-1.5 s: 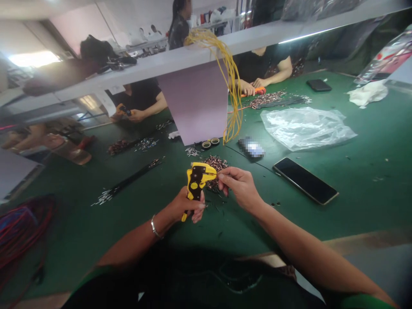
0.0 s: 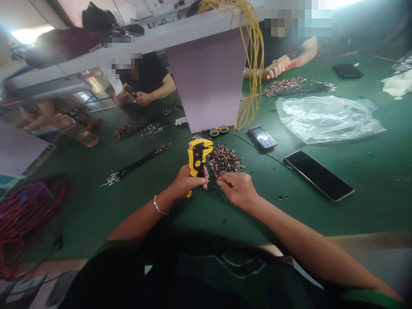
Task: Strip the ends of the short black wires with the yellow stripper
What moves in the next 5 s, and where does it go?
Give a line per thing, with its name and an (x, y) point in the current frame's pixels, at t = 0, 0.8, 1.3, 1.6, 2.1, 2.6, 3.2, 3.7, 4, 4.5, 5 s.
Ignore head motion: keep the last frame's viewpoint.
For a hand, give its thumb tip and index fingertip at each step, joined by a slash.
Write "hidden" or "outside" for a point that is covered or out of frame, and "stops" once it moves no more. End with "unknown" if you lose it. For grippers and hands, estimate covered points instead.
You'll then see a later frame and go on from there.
yellow and black wire stripper: (198, 161) (200, 165) (203, 170) (206, 173) (206, 174) (205, 174) (204, 173) (204, 172) (204, 172) (205, 175) (205, 176)
short black wires: (216, 180) (222, 171) (221, 174) (217, 176) (217, 177) stops
left hand: (208, 181)/(206, 176) (206, 192)/(213, 181) (213, 195)/(217, 184) (214, 196)/(217, 187) (216, 195)/(216, 191) (215, 196)/(216, 193) (214, 195)/(215, 187) (214, 194)/(217, 182) (214, 194)/(217, 184) (215, 195)/(215, 189) (218, 195)/(214, 190)
right hand: (220, 181)/(217, 188) (226, 171)/(218, 170) (225, 175)/(221, 177) (221, 178)/(220, 185) (220, 179)/(219, 187) (218, 180)/(218, 189) stops

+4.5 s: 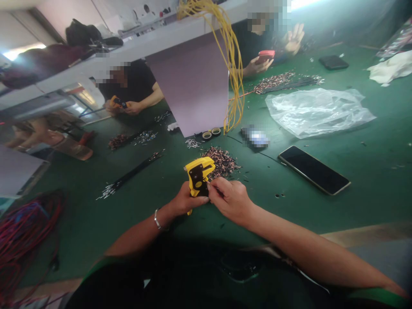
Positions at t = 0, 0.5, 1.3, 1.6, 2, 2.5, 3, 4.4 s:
yellow and black wire stripper: (198, 181) (198, 182) (191, 174) (193, 174) (194, 177) (197, 179) stops
short black wires: (209, 183) (208, 185) (208, 180) (213, 176) (217, 170) stops
left hand: (209, 201)/(209, 194) (212, 201)/(209, 195) (206, 194)/(206, 188) (203, 199)/(207, 190) (201, 204)/(208, 194) (199, 207)/(208, 198) (202, 207)/(209, 198) (208, 204)/(205, 200)
right hand: (212, 186)/(212, 196) (211, 187)/(212, 197) (214, 180)/(208, 182) (215, 176)/(216, 176) (220, 168)/(220, 170) stops

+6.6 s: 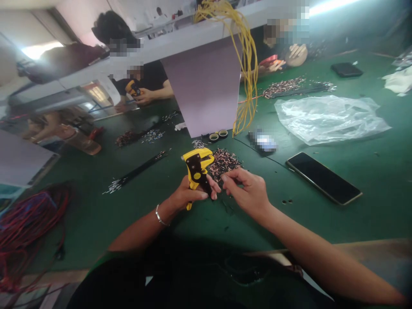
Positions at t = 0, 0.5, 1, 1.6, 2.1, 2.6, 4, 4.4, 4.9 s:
yellow and black wire stripper: (197, 173) (204, 179) (207, 181) (207, 182) (205, 181) (199, 170) (203, 175) stops
short black wires: (222, 179) (217, 181) (216, 183) (214, 184) (213, 183) (218, 177) (223, 171) stops
left hand: (208, 198)/(213, 185) (215, 203)/(218, 193) (217, 201)/(217, 196) (221, 198)/(216, 197) (220, 193)/(210, 198) (207, 194)/(212, 186) (209, 200)/(215, 191) stops
right hand: (226, 177)/(225, 184) (224, 180)/(221, 188) (219, 183)/(218, 191) (219, 185)/(217, 192) (218, 184)/(216, 191) (221, 176)/(220, 177) (224, 170)/(223, 173) stops

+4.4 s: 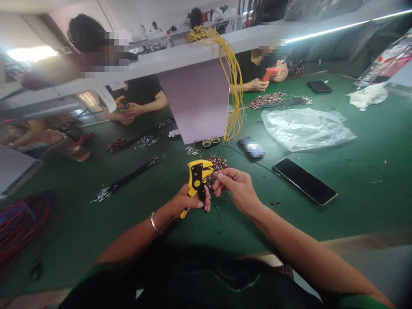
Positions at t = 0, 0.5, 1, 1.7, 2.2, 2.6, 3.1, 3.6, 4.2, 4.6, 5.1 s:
yellow and black wire stripper: (197, 181) (195, 180) (195, 180) (198, 184) (199, 185) (200, 186) (201, 186) (201, 187) (197, 179) (199, 184) (192, 193)
short black wires: (216, 176) (214, 177) (211, 180) (209, 186) (210, 187) (210, 188) (209, 188) (209, 188) (209, 186) (214, 179) (205, 165)
left hand: (202, 206)/(209, 197) (201, 205)/(207, 195) (200, 206)/(207, 195) (206, 209)/(209, 199) (209, 208)/(210, 203) (209, 206)/(209, 202) (210, 204)/(209, 203) (210, 201)/(205, 204) (209, 197)/(204, 195) (205, 201)/(210, 198) (200, 209)/(205, 207)
right hand: (216, 174)/(216, 178) (215, 175)/(214, 179) (212, 180)/(213, 183) (213, 186)/(213, 193) (212, 188)/(212, 196) (213, 188)/(213, 196) (214, 189)/(214, 196) (213, 189)/(214, 197) (212, 187)/(212, 193) (214, 178)/(215, 184) (204, 164)/(207, 166)

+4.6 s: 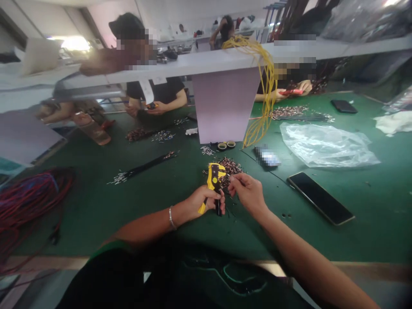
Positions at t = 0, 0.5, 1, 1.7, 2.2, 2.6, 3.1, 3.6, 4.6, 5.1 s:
yellow and black wire stripper: (214, 181) (207, 189) (198, 205) (203, 206) (206, 207) (204, 204) (202, 204) (201, 201) (198, 197) (192, 193)
short black wires: (229, 179) (220, 165) (187, 166) (152, 167) hidden hidden hidden hidden hidden hidden
short black wires: hidden hidden hidden hidden hidden hidden (152, 166) (145, 153) (143, 147) (219, 160)
left hand: (219, 198)/(223, 196) (213, 205)/(218, 205) (202, 223)/(208, 222) (209, 227)/(211, 225) (212, 226)/(213, 224) (211, 225)/(212, 222) (209, 224)/(211, 221) (206, 223)/(208, 218) (204, 218)/(208, 214) (197, 212)/(202, 206)
right hand: (230, 178)/(230, 184) (220, 164)/(223, 167) unknown

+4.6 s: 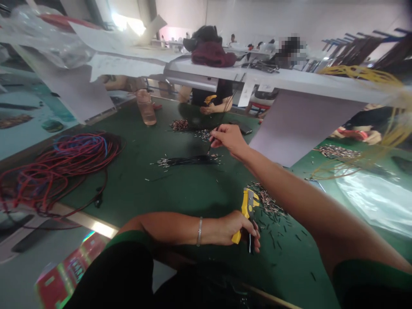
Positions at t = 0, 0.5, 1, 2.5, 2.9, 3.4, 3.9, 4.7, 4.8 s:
yellow and black wire stripper: (248, 209) (248, 205) (254, 201) (256, 202) (255, 202) (252, 201) stops
short black wires: (210, 140) (321, 186) (347, 238) (365, 248) (341, 224) hidden hidden hidden hidden
left hand: (254, 236)/(257, 233) (252, 227)/(257, 222) (256, 223)/(261, 219) (258, 226)/(263, 221) (257, 229)/(262, 222) (254, 227)/(259, 220) stops
right hand: (213, 133)/(217, 137) (317, 184)/(316, 188) (356, 236)/(353, 239) (376, 248)/(373, 254) (322, 218)/(319, 223) (283, 174)/(285, 181) (297, 192)/(300, 188) (301, 203)/(303, 199) (304, 205)/(306, 203)

